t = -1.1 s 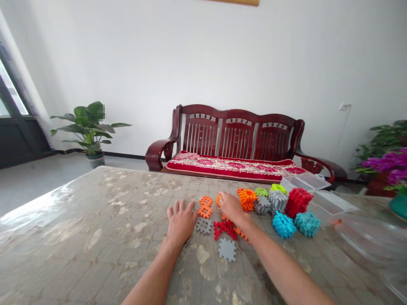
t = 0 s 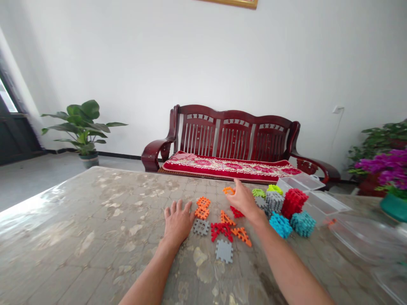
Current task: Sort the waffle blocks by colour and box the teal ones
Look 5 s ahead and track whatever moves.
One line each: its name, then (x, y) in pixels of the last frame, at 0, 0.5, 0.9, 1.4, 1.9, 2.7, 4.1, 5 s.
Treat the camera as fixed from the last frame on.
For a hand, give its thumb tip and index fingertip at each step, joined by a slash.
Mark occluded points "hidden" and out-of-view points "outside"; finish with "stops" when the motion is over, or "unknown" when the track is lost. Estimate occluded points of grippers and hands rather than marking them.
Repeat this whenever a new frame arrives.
orange arched waffle block: (229, 191) (241, 193) stops
red triangular waffle block: (226, 230) (226, 230) (226, 230) (226, 230) (226, 230) (226, 230) (233, 214) (235, 216)
right hand: (231, 195)/(234, 182) (248, 191)/(253, 182) (251, 203)/(246, 201) (234, 223)/(230, 221) (236, 221)/(233, 215) (240, 217)/(236, 211) (239, 212)/(235, 206) (242, 215)/(242, 218)

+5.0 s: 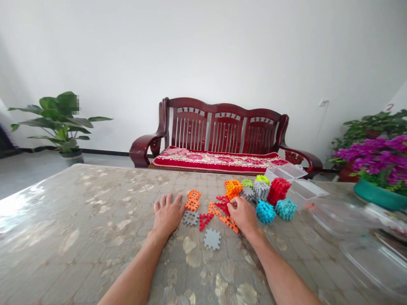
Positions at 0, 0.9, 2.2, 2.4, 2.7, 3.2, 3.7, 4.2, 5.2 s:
red triangular waffle block: (223, 206) (223, 205) (284, 178) (284, 178) (283, 180) (283, 180) hidden hidden hidden
red triangular waffle block: (223, 200) (222, 204) (285, 180) (285, 180) (283, 182) (283, 182) hidden hidden hidden
red triangular waffle block: (204, 220) (204, 220) (204, 220) (204, 220) (204, 220) (204, 220) (204, 220) (210, 224) (225, 213)
right hand: (230, 204)/(230, 207) (230, 210)/(229, 212) (290, 187)/(292, 193) (291, 186)/(292, 193) (290, 185)/(291, 189) (261, 193)/(260, 196) (200, 226)/(203, 217) (216, 231)/(210, 226) (222, 252)/(213, 249)

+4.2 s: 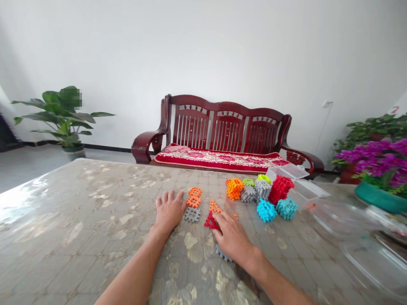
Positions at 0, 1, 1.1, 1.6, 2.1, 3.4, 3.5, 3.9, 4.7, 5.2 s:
red triangular waffle block: (211, 221) (226, 211) (226, 211) (224, 212) (230, 211) (290, 172) (290, 173) (284, 177) stops
solid grey square waffle block: (223, 252) (211, 231) (204, 223) (205, 216) (205, 216) (205, 216) (205, 216) (205, 216) (204, 216) (205, 220)
right hand: (217, 228)/(211, 223) (223, 249)/(214, 246) (219, 239)/(208, 233) (227, 214)/(218, 208) (240, 210)/(231, 206) (292, 178)/(295, 182) (293, 179)/(295, 183) (292, 179)/(295, 183) (209, 220)/(209, 211) (206, 227)/(206, 215)

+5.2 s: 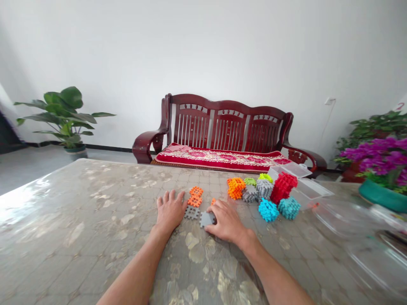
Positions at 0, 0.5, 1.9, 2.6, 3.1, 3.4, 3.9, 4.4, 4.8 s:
solid grey square waffle block: (207, 219) (213, 212) (265, 181) stops
perforated grey square waffle block: (192, 213) (192, 213) (192, 213) (192, 213) (196, 213) (205, 221) (252, 193) (252, 190) (249, 190)
right hand: (208, 226)/(208, 215) (221, 211)/(213, 205) (262, 183)/(270, 174) (204, 217)/(204, 210) (197, 218)/(199, 207) (207, 227)/(205, 208) (253, 196)/(254, 180) (254, 191)/(251, 176) (250, 191)/(247, 186)

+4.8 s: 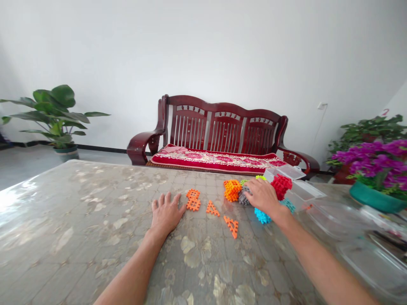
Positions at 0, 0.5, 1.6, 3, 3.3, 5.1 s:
orange triangular waffle block: (232, 225) (231, 222) (225, 219) (214, 221) stops
right hand: (246, 193)/(243, 188) (235, 227)/(231, 220) (237, 224)/(229, 214) (196, 200)/(191, 189) (196, 201)/(193, 190) unknown

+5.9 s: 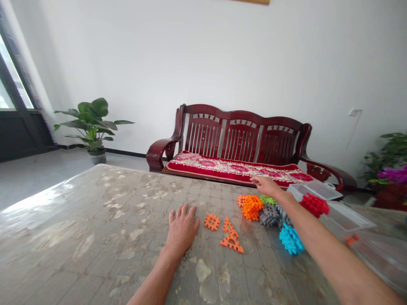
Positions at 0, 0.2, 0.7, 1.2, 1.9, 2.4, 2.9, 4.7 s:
orange square waffle block with centre hole: (212, 222) (212, 222) (212, 222) (212, 222) (212, 222) (212, 222) (212, 222) (252, 187)

